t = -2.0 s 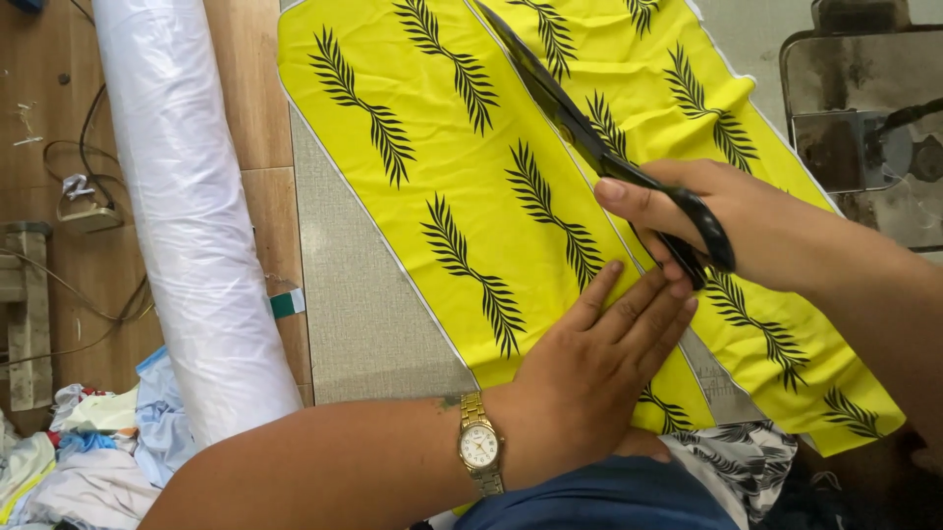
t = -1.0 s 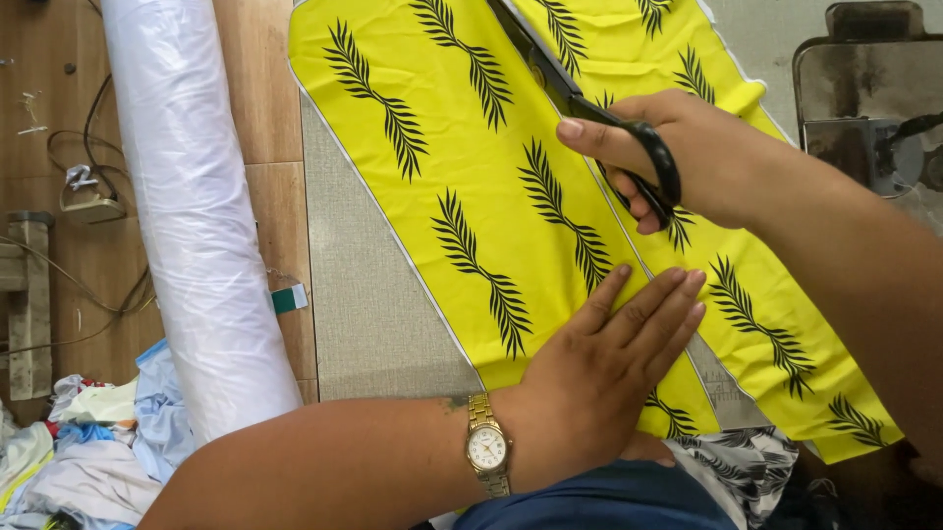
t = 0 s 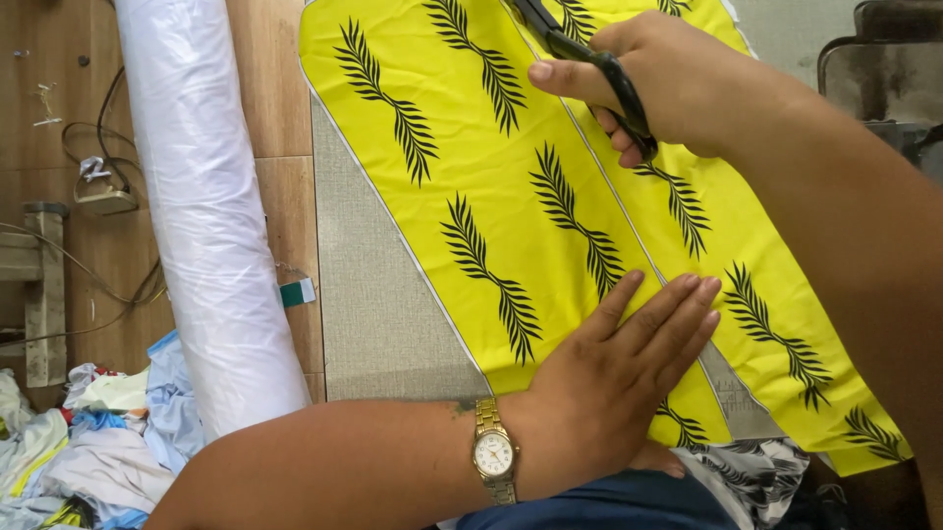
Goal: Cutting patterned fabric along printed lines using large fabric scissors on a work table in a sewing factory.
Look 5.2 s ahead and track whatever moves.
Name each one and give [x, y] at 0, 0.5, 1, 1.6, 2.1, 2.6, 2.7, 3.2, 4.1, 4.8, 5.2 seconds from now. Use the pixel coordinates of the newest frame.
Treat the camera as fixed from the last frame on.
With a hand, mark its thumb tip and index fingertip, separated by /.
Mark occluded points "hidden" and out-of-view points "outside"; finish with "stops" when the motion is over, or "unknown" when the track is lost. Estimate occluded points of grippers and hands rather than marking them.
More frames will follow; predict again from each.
large black fabric scissors: [567, 47] [857, 272] outside outside stops
yellow leaf-print fabric panels: [604, 206] [590, 182] [607, 205] [618, 220] [605, 231] [828, 295] [828, 295] [615, 234] [916, 442] outside outside
narrow yellow leaf-print fabric piece: hidden hidden outside outside outside outside outside [611, 244] outside hidden hidden
left hand: [678, 476]/[718, 312] [646, 361]/[711, 281] [529, 42]/outside outside outside outside unknown
right hand: [524, 72]/[605, 114] [839, 366]/[883, 348] outside outside unknown

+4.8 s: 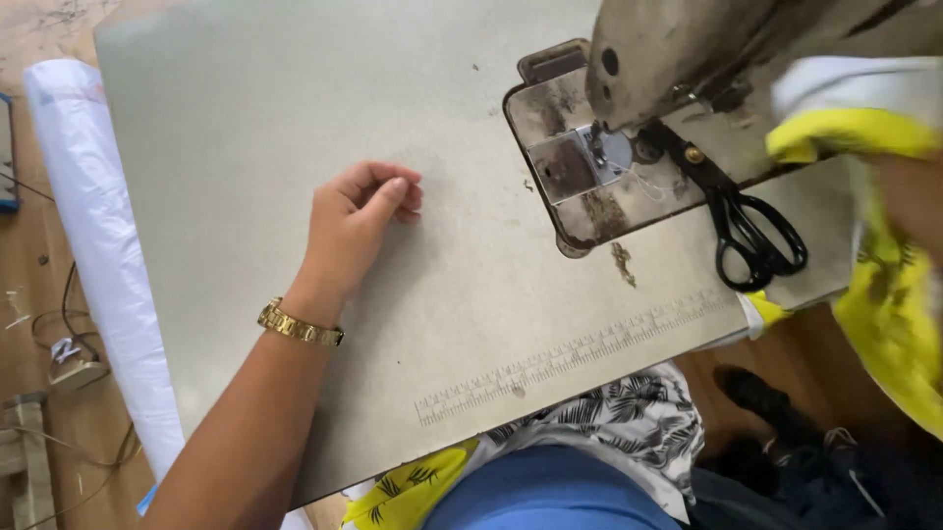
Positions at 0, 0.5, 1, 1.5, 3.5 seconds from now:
yellow leaf-print fabric panels: [741, 326] [795, 304] [831, 230] [767, 121] [767, 121]
large yellow and white leaf-print fabric sheet: [611, 420] [611, 420] [611, 420] [611, 420] outside
left hand: [403, 188]/[418, 186] [416, 198]/[430, 196] [429, 194]/[440, 194] [492, 334]/[508, 325] outside

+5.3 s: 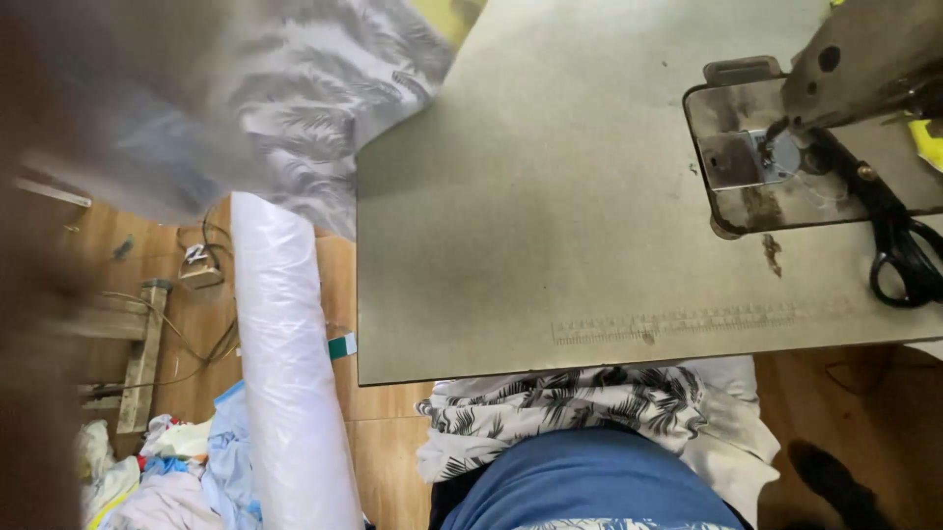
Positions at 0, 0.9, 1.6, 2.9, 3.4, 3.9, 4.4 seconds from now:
large black fabric scissors: [881, 203] [881, 203] [881, 203] [881, 203] [917, 247] outside [752, 475]
large yellow and white leaf-print fabric sheet: [339, 103] [544, 198] [550, 172] [545, 156] [555, 164] [571, 197] [578, 220]
left hand: [323, 6]/[292, 97] [488, 130]/[432, 80] outside [672, 273]/[703, 207] [593, 300]/[611, 255] [607, 379]/[626, 336] [600, 355]/[596, 336]
right hand: [873, 7]/[870, 18] [607, 330]/[602, 262] [592, 277]/[596, 204] [908, 273]/[932, 236] outside outside outside

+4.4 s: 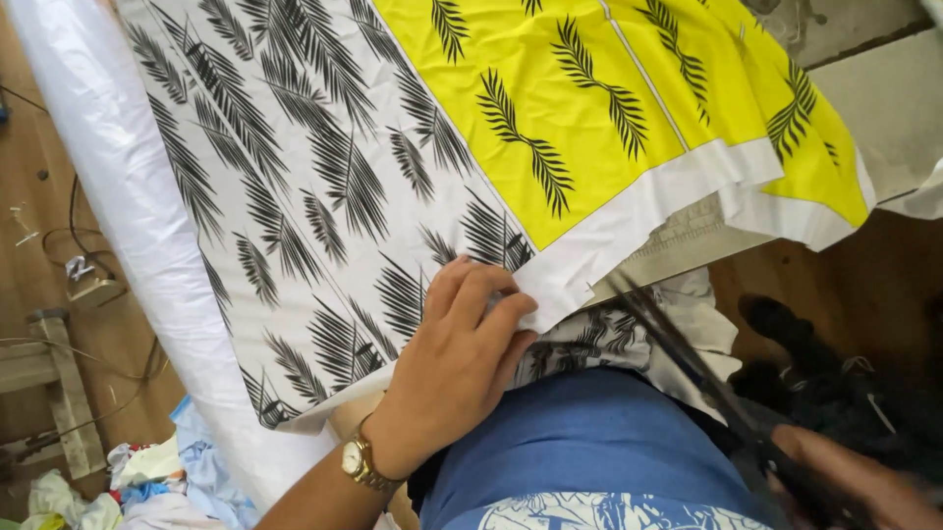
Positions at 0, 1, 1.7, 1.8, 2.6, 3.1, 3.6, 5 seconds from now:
large black fabric scissors: [715, 390] [741, 382] [798, 368] [781, 400] [686, 385] [642, 342] [645, 334] [572, 257]
large yellow and white leaf-print fabric sheet: [471, 169] [467, 179] [467, 168] [469, 171] [472, 171] [459, 165] [480, 160] [448, 129]
left hand: [535, 329]/[527, 308] [524, 317]/[522, 311] [533, 311]/[535, 305] [532, 309]/[533, 304] [542, 315]/[538, 311] [541, 316]/[544, 306] [433, 295]/[321, 196] [452, 303]/[305, 206]
right hand: [777, 509]/[762, 487] [811, 500]/[765, 464] [913, 507]/[869, 424] [871, 501]/[821, 464] [759, 506]/[743, 480] [721, 451]/[707, 438] [719, 441]/[699, 421] [639, 348]/[655, 368]

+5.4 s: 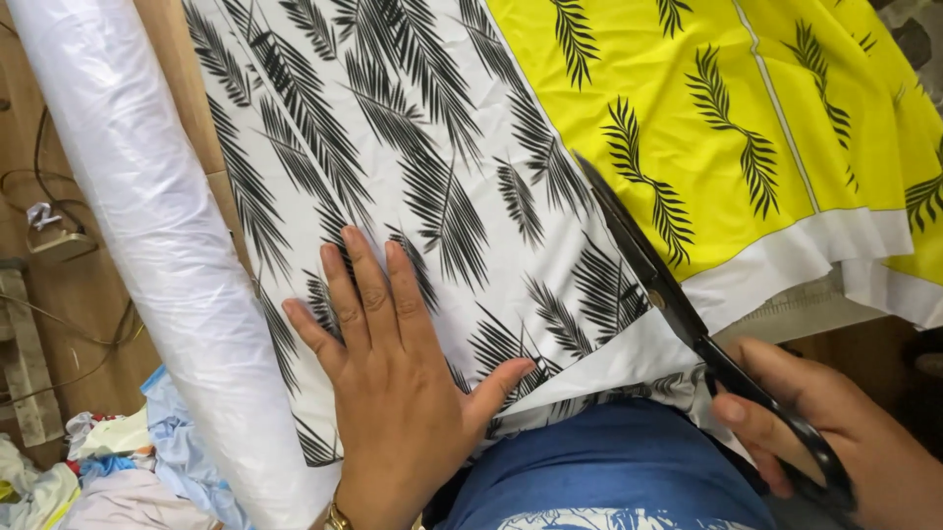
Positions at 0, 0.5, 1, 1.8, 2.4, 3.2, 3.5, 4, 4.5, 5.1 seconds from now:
large black fabric scissors: [690, 327] [885, 230] [805, 192] [777, 417] [743, 408] [716, 379] [715, 378] [692, 339] [668, 316] [655, 293]
large yellow and white leaf-print fabric sheet: [560, 162] [558, 169] [571, 176] [561, 239] [569, 239] [557, 228] [553, 225] [542, 220] stops
left hand: [538, 363]/[390, 241] [532, 358]/[438, 241] [577, 414]/[515, 309] [568, 386]/[472, 277] [586, 387]/[464, 277] [592, 387]/[458, 278] stops
right hand: [712, 399]/[726, 425] outside [766, 261]/[784, 241] [846, 461]/[850, 518] [804, 511]/[783, 479] [766, 474]/[749, 449] [760, 471]/[771, 457] [733, 432]/[755, 419] [691, 397]/[725, 395] [674, 362]/[715, 372]

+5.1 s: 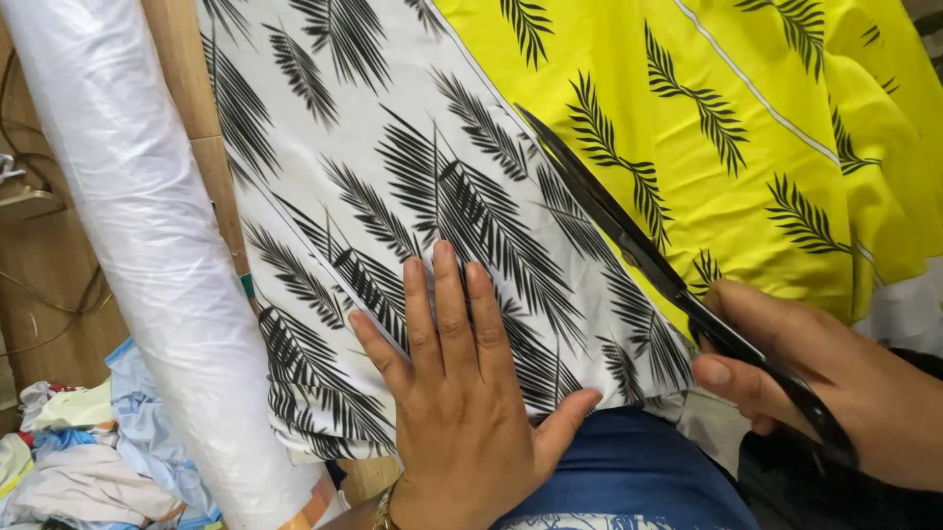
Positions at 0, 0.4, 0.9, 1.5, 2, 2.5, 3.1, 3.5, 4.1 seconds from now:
large black fabric scissors: [675, 290] [650, 256] [619, 211] [597, 177] [578, 159] [646, 164] [692, 281] [623, 230] [586, 204]
large yellow and white leaf-print fabric sheet: [567, 199] [559, 193] [560, 190] [555, 183] [549, 181] [607, 171] [574, 150] [542, 131] [533, 139]
left hand: [607, 391]/[477, 264] [606, 394]/[477, 264] [605, 394]/[473, 265] [605, 395]/[477, 267] [603, 391]/[477, 265] [602, 404]/[526, 282] [500, 306]/[399, 198] [512, 308]/[373, 202] [511, 314]/[370, 205]
right hand: [692, 363]/[731, 376] [668, 329]/[702, 344] [632, 279]/[682, 308] [601, 233]/[659, 272] [573, 217]/[644, 236] [667, 224]/[699, 252] [700, 351]/[765, 339] [625, 296]/[701, 300] [586, 263]/[660, 272]

